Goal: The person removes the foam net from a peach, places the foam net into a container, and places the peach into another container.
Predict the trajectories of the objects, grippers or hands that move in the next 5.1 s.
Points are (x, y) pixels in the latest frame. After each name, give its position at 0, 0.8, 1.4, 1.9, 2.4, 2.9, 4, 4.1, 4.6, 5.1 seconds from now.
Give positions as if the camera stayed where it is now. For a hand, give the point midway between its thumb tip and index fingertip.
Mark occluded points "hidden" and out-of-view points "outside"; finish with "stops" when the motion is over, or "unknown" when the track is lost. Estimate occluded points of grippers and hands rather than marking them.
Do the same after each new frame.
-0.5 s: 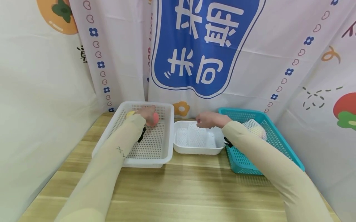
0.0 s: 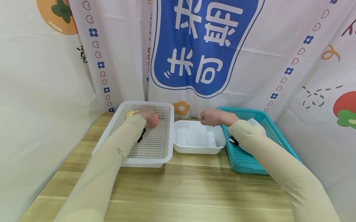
left hand: (149, 114) (153, 109) (155, 109) (157, 115) (164, 123) (173, 135) (189, 156) (189, 157) (192, 159) (195, 162)
right hand: (197, 124) (206, 117) (215, 121) (223, 126) (233, 132) (239, 136) (238, 139) (238, 140) (237, 140) (238, 136)

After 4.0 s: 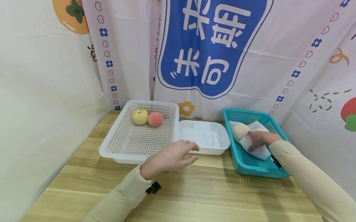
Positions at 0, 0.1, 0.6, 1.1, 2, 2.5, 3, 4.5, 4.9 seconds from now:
pink and cream peach: (254, 144) (254, 144) (253, 144) (251, 142) (240, 138) (226, 148) (212, 160) (201, 176) (200, 176)
white foam net: (255, 147) (255, 147) (254, 147) (252, 146) (241, 141) (228, 151) (215, 163) (203, 177) (202, 177)
left hand: (193, 155) (193, 156) (196, 158) (200, 161) (207, 158) (205, 151) (204, 157) (193, 175) (192, 175)
right hand: (243, 141) (243, 141) (241, 141) (242, 137) (233, 136) (220, 146) (207, 157) (196, 173) (194, 175)

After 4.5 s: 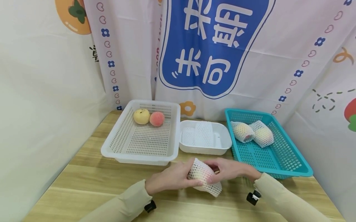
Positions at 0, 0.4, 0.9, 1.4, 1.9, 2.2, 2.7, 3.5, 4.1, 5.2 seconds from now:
pink and cream peach: (202, 176) (201, 176) (201, 176) (200, 175) (198, 174) (197, 174) (197, 172) (196, 171) (192, 172) (188, 172)
white foam net: (204, 178) (203, 177) (204, 175) (203, 175) (202, 173) (202, 172) (201, 171) (203, 169) (202, 169) (220, 162)
left hand: (194, 175) (193, 175) (188, 178) (189, 179) (190, 174) (189, 173) (190, 172) (192, 167) (191, 170) (187, 168)
right hand: (197, 173) (195, 175) (198, 173) (198, 172) (198, 173) (197, 171) (197, 168) (202, 166) (200, 163) (215, 151)

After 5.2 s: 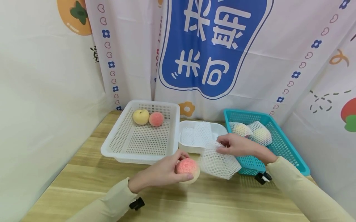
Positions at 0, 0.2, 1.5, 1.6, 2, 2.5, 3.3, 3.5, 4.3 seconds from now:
pink and cream peach: (187, 171) (188, 168) (170, 122) (168, 121) (163, 118) (155, 119) (143, 121) (142, 121) (137, 127)
white foam net: (219, 162) (220, 152) (220, 127) (220, 128) (220, 132) (219, 137) stops
left hand: (187, 167) (186, 165) (170, 121) (168, 119) (161, 118) (152, 120) (142, 120) (142, 121) (136, 125)
right hand: (214, 150) (216, 142) (217, 120) (217, 120) (214, 124) (208, 129) (209, 123) (208, 121) (205, 121)

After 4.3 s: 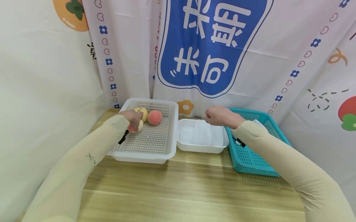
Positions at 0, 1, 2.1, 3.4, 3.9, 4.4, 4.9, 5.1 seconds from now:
left hand: (134, 124) (142, 116) (155, 117) (177, 142) (176, 149) (175, 153) stops
right hand: (204, 120) (215, 120) (230, 117) (229, 122) (230, 125) (230, 126) stops

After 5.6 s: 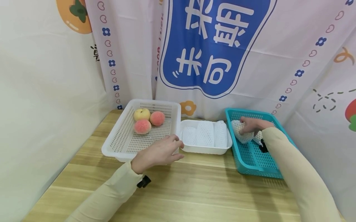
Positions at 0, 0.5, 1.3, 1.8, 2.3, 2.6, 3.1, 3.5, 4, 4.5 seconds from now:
pale yellow peach: (243, 131) (243, 128) (231, 129) (221, 147) (213, 163) (210, 169) (203, 169) (201, 172) stops
white foam net: (243, 131) (243, 127) (231, 129) (221, 147) (213, 163) (211, 170) (203, 170) (202, 173) stops
left hand: (178, 153) (182, 152) (196, 149) (201, 148) (199, 156) (198, 164) (194, 169) (194, 171) (191, 170) (189, 170)
right hand: (234, 128) (237, 124) (228, 126) (216, 143) (209, 158) (204, 163) (197, 163) (196, 172) (194, 172) (198, 171)

